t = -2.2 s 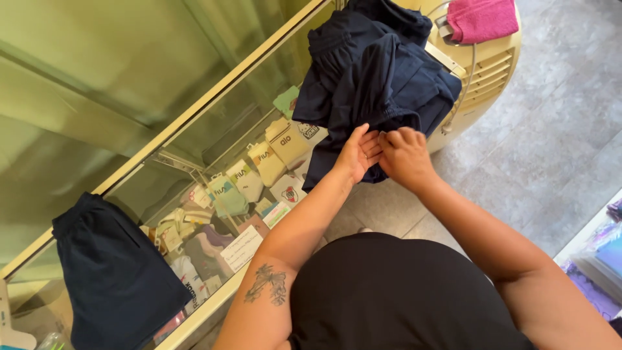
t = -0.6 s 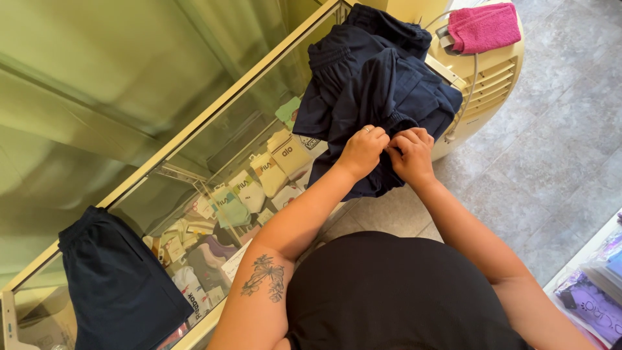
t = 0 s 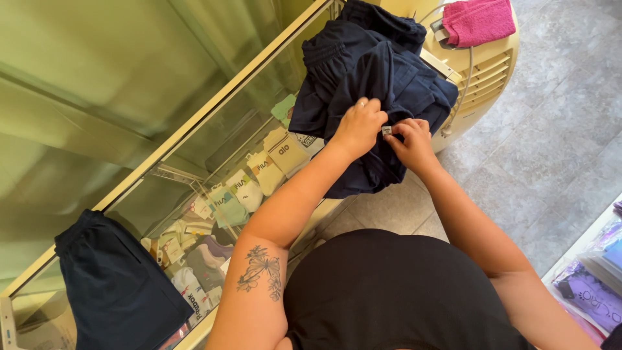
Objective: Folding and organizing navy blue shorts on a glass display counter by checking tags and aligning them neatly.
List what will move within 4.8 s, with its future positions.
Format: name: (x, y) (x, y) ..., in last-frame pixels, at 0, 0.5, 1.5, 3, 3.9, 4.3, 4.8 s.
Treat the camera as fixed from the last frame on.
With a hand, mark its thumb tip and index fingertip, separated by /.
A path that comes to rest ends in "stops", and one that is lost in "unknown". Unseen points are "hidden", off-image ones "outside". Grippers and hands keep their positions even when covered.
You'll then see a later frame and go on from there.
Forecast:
navy blue shorts: (374, 122) (369, 138) (335, 71) (205, 121) (231, 197) (193, 228) (185, 226)
left hand: (381, 127)/(380, 124) (386, 107)/(388, 105) (198, 37)/(179, 42) (125, 177)/(59, 156) (216, 291)/(195, 272) (195, 278)/(168, 275) (245, 245)/(223, 221)
right hand: (386, 137)/(393, 134) (374, 182)/(392, 168) outside (160, 105)/outside (175, 122)/(161, 102) (195, 225)/(184, 208) (248, 238)/(234, 215)

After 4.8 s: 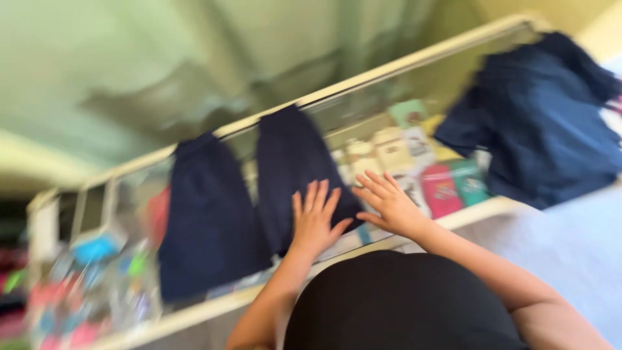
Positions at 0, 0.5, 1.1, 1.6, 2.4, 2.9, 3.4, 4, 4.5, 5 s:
navy blue shorts: hidden hidden (512, 131) (568, 186) (466, 341) outside outside outside outside outside
small white sticker: hidden hidden hidden hidden hidden hidden hidden (461, 318) outside (475, 336)
left hand: (350, 222)/(338, 191) (364, 208)/(356, 190) (489, 230)/(486, 215) (540, 267)/(483, 234) (446, 297)/(452, 287) (341, 315)/(360, 294) (361, 346)/(370, 323) outside/(389, 326) outside outside
right hand: (356, 217)/(353, 190) (531, 131)/(553, 114) (503, 72)/(501, 69) (619, 122)/(596, 123) (510, 327)/(499, 336) outside outside outside/(472, 320) outside outside/(485, 340)

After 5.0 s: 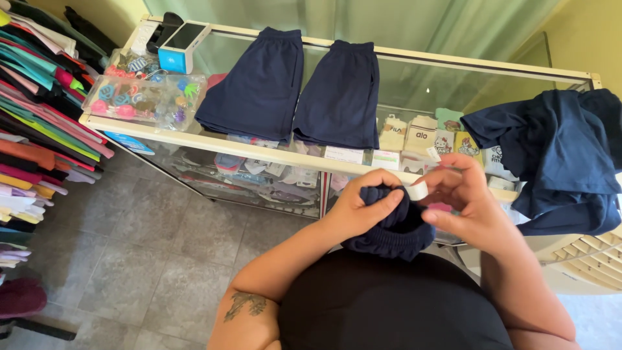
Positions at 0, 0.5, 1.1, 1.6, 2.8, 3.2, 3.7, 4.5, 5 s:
navy blue shorts: (391, 224) (392, 227) (390, 231) (392, 231) (390, 217) (399, 218) (417, 216) (420, 211) (408, 200)
small white sticker: (433, 154) (417, 190) hidden hidden hidden hidden hidden hidden hidden
left hand: (399, 193)/(399, 194) (405, 201)/(408, 196) (408, 205)/(408, 199) (411, 206)/(411, 199) (410, 191)/(409, 184) (422, 195)/(420, 186) (437, 188)/(434, 182) (442, 183)/(439, 180) (438, 175)/(435, 166)
right hand: (427, 218)/(438, 165) (438, 206)/(434, 207) (427, 205)/(434, 206) (426, 206)/(440, 209) (448, 178)/(415, 181) (423, 179)/(426, 204) (470, 190)/(432, 192) (445, 177)/(440, 187) (470, 218)/(420, 186)

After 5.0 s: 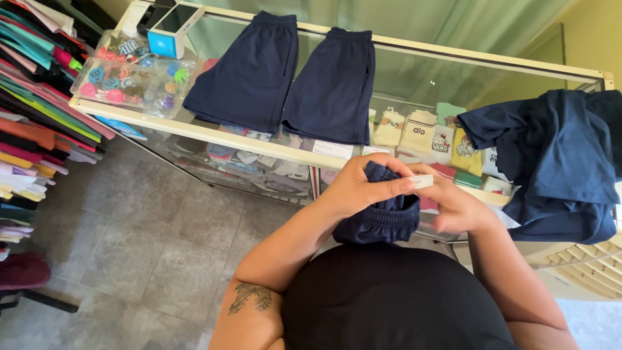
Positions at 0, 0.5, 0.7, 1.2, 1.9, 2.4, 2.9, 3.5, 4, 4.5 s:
navy blue shorts: (381, 209) (378, 225) (377, 223) (369, 218) (382, 227) (400, 222) (418, 180) (399, 216) (440, 54) (440, 60)
left hand: (411, 186)/(410, 176) (381, 163)/(398, 185) (378, 156)/(393, 180) (363, 164)/(381, 183) (368, 225)/(386, 179) (379, 240)/(398, 222) (367, 174)/(372, 177) (343, 169)/(308, 185) (361, 1)/outside outside
right hand: (442, 232)/(398, 194) (396, 245)/(388, 197) (393, 240)/(386, 194) (422, 264)/(395, 208) (413, 252)/(412, 235) (421, 244)/(422, 220) (445, 204)/(455, 181) (471, 231)/(482, 201) (552, 11)/outside outside

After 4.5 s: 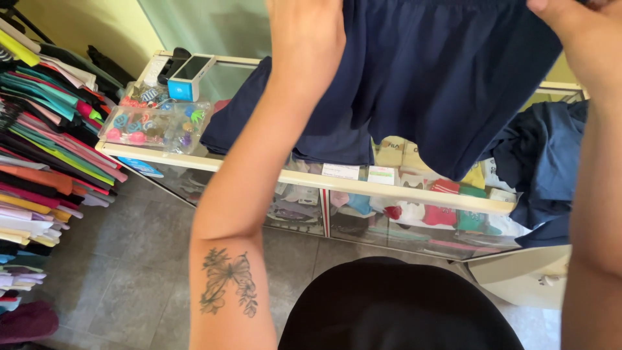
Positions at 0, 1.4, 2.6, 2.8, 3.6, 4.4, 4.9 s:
navy blue shorts: (428, 78) (387, 165) (417, 163) (398, 127) (341, 124) (339, 116) (341, 117)
left hand: outside (406, 114)/(402, 50) (333, 199)/(333, 190) (316, 181)/(315, 171) (302, 154)/(293, 154) (295, 155)/(284, 149) (320, 175)/(314, 156)
right hand: outside (408, 156)/(395, 97) (475, 116)/(470, 94) (454, 75)/(456, 62) (359, 86)/(368, 68) (367, 151)/(371, 123) (364, 197)/(374, 174)

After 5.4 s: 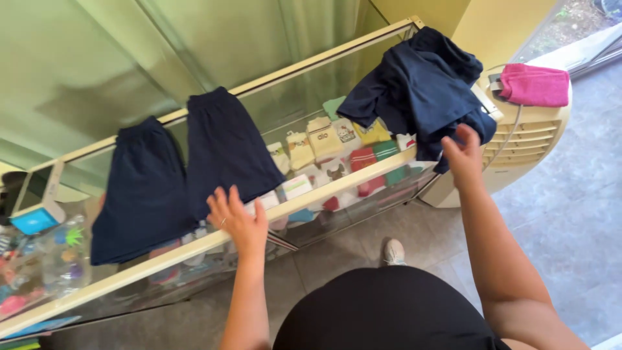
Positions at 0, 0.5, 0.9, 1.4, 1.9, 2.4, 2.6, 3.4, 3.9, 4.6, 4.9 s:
navy blue shorts: (432, 97) (431, 85) (412, 123) (397, 147) (383, 161) (365, 147) (366, 146) (375, 145) (377, 147) (378, 148) (386, 152)
small white sticker: hidden hidden hidden hidden hidden hidden hidden (405, 146) (407, 139) (415, 88) (406, 85)
left hand: (258, 202)/(232, 187) (400, 140)/(388, 122) (396, 110)/(368, 103) (401, 150)/(396, 127) (375, 151)/(371, 147) (334, 150)/(344, 132) (326, 159)/(338, 139) (337, 178)/(350, 138) (345, 170)/(354, 121) (363, 142)/(361, 135) (400, 152)/(337, 111)
right hand: (445, 136)/(461, 124) (453, 88)/(453, 80) (421, 175)/(410, 172) (411, 111)/(399, 107) (391, 171)/(373, 134) (400, 159)/(399, 153) (402, 163)/(399, 145) (405, 150)/(408, 135) (414, 139)/(416, 135) (407, 132)/(421, 87) (409, 128)/(414, 86)

